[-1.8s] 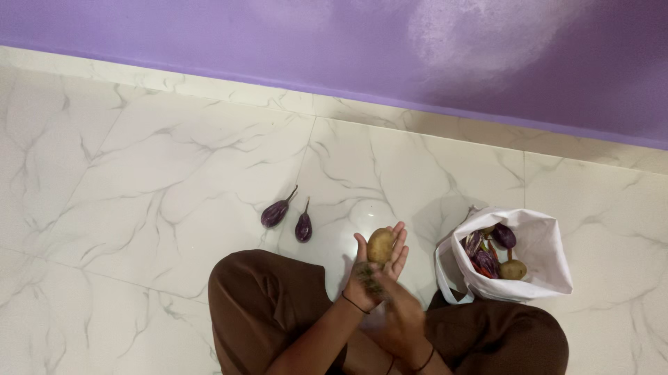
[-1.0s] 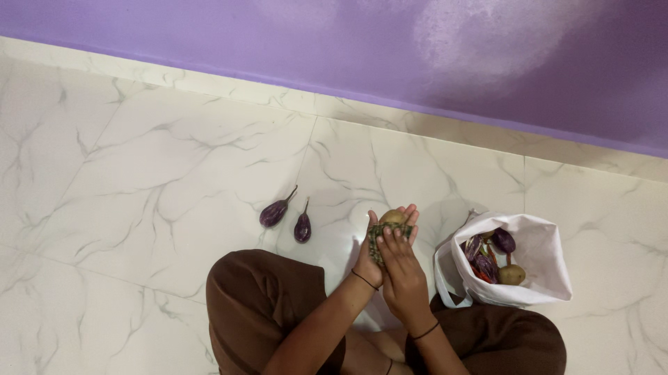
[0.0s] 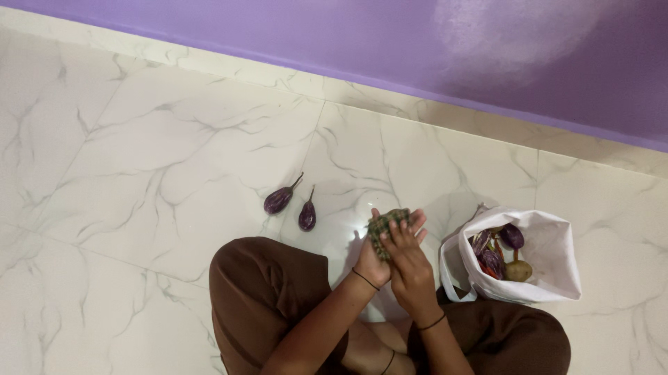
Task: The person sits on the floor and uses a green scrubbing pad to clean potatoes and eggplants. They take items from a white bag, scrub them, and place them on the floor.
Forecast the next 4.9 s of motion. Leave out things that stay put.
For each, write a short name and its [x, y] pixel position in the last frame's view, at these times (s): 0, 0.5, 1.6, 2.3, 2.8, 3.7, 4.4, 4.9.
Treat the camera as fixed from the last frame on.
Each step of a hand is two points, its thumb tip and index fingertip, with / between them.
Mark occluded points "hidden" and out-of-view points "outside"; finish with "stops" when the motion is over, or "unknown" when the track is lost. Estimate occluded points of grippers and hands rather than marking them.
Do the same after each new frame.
brown potato: [397, 225] [401, 227] [397, 225] [398, 223] [393, 238] [391, 231] [389, 233] [387, 235]
green checked scrubbing pad: [385, 230] [437, 248] [389, 247] [404, 239] [412, 250] [383, 245] [393, 236] [376, 256]
left hand: [370, 210]/[409, 212] [376, 214]/[409, 219] [376, 220]/[417, 224] [377, 220]/[423, 226] [385, 222]/[409, 219] [375, 220]/[408, 227] [383, 231]/[412, 230] [372, 218]/[401, 225]
right hand: [395, 253]/[384, 232] [452, 257]/[446, 241] [398, 269]/[389, 250] [405, 260]/[401, 238] [425, 261]/[423, 240] [385, 271]/[382, 245] [394, 261]/[389, 237] [387, 284]/[377, 260]

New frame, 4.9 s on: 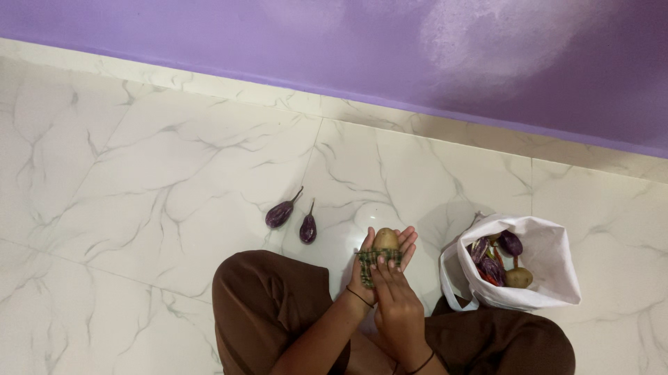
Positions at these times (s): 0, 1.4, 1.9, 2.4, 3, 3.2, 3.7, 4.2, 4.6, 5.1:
brown potato: [385, 242] [388, 244] [397, 248] [389, 235] [378, 247] [392, 255] [405, 266] [395, 252] [388, 242] [383, 256]
green checked scrubbing pad: [375, 264] [380, 266] [427, 238] [384, 250] [383, 279] [412, 275] [447, 249] [398, 255] [389, 261] [438, 268]
left hand: [370, 226]/[399, 232] [373, 228]/[398, 234] [380, 235]/[404, 238] [373, 233]/[402, 232] [370, 230]/[388, 240] [385, 239]/[413, 241] [392, 252]/[414, 246] [391, 249]/[405, 249] [368, 231]/[394, 224] [378, 234]/[384, 240]
right hand: [386, 291]/[375, 267] [389, 292]/[378, 274] [427, 269]/[426, 246] [395, 276]/[385, 253] [404, 288]/[399, 272] [430, 276]/[429, 257] [449, 271]/[456, 252] [403, 273]/[400, 258] [391, 281]/[389, 268] [459, 277]/[449, 274]

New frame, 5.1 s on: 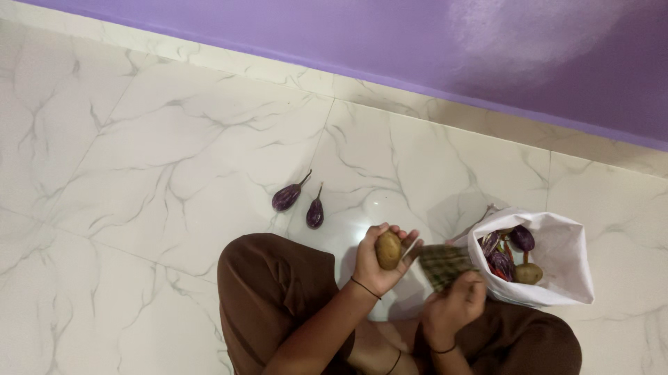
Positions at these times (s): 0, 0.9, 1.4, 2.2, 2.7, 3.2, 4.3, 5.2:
brown potato: [388, 250] [386, 248] [384, 260] [392, 254] [413, 259] [406, 257] [406, 261] [408, 239]
green checked scrubbing pad: [445, 265] [385, 268] [425, 288] [394, 268] [428, 254] [411, 263] [414, 268] [425, 273]
left hand: [385, 228]/[391, 234] [370, 225]/[407, 234] [381, 230]/[412, 220] [375, 223]/[416, 231] [395, 230]/[428, 238] [390, 229]/[423, 241] [387, 228]/[421, 249] [393, 224]/[409, 221]
right hand: [467, 275]/[456, 272] [396, 280]/[388, 260] [426, 289]/[425, 275] [405, 282]/[400, 264] [434, 267]/[434, 252] [413, 282]/[411, 241] [405, 292]/[408, 247] [426, 280]/[427, 272]

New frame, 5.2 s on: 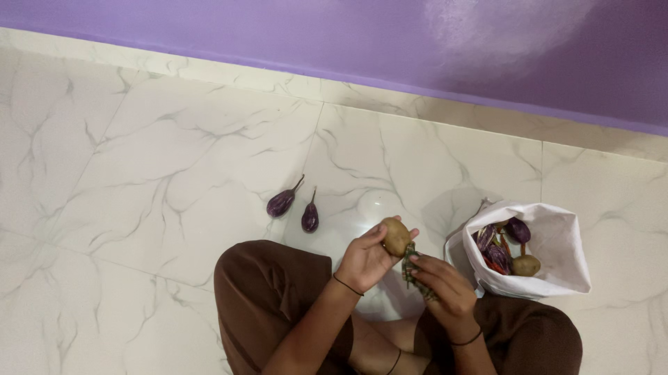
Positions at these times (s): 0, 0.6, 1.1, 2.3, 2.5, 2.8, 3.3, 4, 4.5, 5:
brown potato: [395, 236] [296, 197] hidden [290, 212] stops
green checked scrubbing pad: [414, 270] [545, 277] [534, 245] [553, 268] [498, 279] [411, 278] [434, 243] [383, 251] [371, 272] [430, 253]
small purple eggplant: [518, 230] [518, 230] [518, 230] [533, 250] [476, 245] [388, 247] [385, 240] [389, 234] [380, 234] [387, 243]
left hand: [382, 223]/[399, 218] [299, 197]/[299, 193] [299, 201]/[293, 203] [374, 222]/[375, 213] [396, 246]/[400, 238] [384, 225]/[407, 227] [382, 225]/[399, 220] [384, 224]/[401, 220] [376, 215]/[395, 210] [385, 224]/[404, 221]
right hand: [416, 277]/[416, 269] [541, 270]/[540, 264] [519, 237]/[528, 243] [531, 259]/[543, 269] [491, 263]/[496, 262] [400, 269]/[402, 258] [435, 251]/[437, 224] [393, 266]/[388, 232] [388, 284]/[375, 255] [433, 261]/[438, 243]

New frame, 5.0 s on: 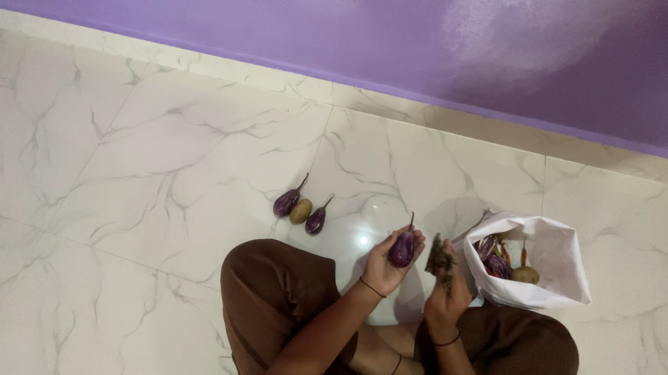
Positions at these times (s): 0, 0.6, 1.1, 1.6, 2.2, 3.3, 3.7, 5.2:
green checked scrubbing pad: [439, 260] [394, 265] [384, 274] [419, 273] [388, 247] [391, 245] [386, 249] [382, 254]
small purple eggplant: [403, 249] [410, 247] [400, 243] [400, 232] [403, 231] [405, 237] [402, 234] [394, 229]
left hand: [394, 228]/[412, 227] [399, 238]/[414, 231] [391, 230]/[407, 227] [383, 215]/[408, 210] [387, 221]/[410, 212] [388, 225]/[409, 219] [380, 221]/[404, 217] [378, 223]/[410, 224]
right hand: [442, 268]/[448, 251] [405, 279]/[402, 247] [401, 286]/[390, 258] [423, 275]/[422, 267] [400, 263]/[396, 231] [396, 253]/[397, 226] [391, 261]/[391, 231] [391, 268]/[383, 240]

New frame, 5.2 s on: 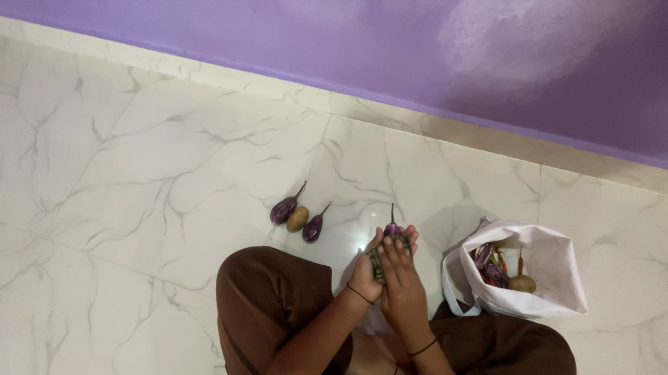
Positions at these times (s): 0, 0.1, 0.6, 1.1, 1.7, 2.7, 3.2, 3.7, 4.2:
green checked scrubbing pad: [380, 260] [379, 262] [410, 276] [397, 252] [377, 272] [381, 258] [371, 272] [374, 292] [387, 262]
small purple eggplant: [392, 235] [391, 237] [383, 237] [404, 248] [393, 245] [395, 249] [389, 248] [380, 248] [396, 253]
left hand: [376, 230]/[408, 230] [376, 228]/[410, 232] [369, 224]/[394, 222] [392, 245]/[416, 239] [383, 238]/[399, 230] [386, 242]/[413, 244] [371, 236]/[408, 242] [368, 228]/[388, 240] [385, 241]/[411, 245]
right hand: [390, 274]/[382, 246] [388, 279]/[379, 250] [412, 277]/[405, 264] [401, 270]/[401, 239] [377, 298]/[381, 265] [387, 272]/[386, 242] [382, 283]/[375, 251] [365, 320]/[371, 279] [400, 273]/[393, 248]

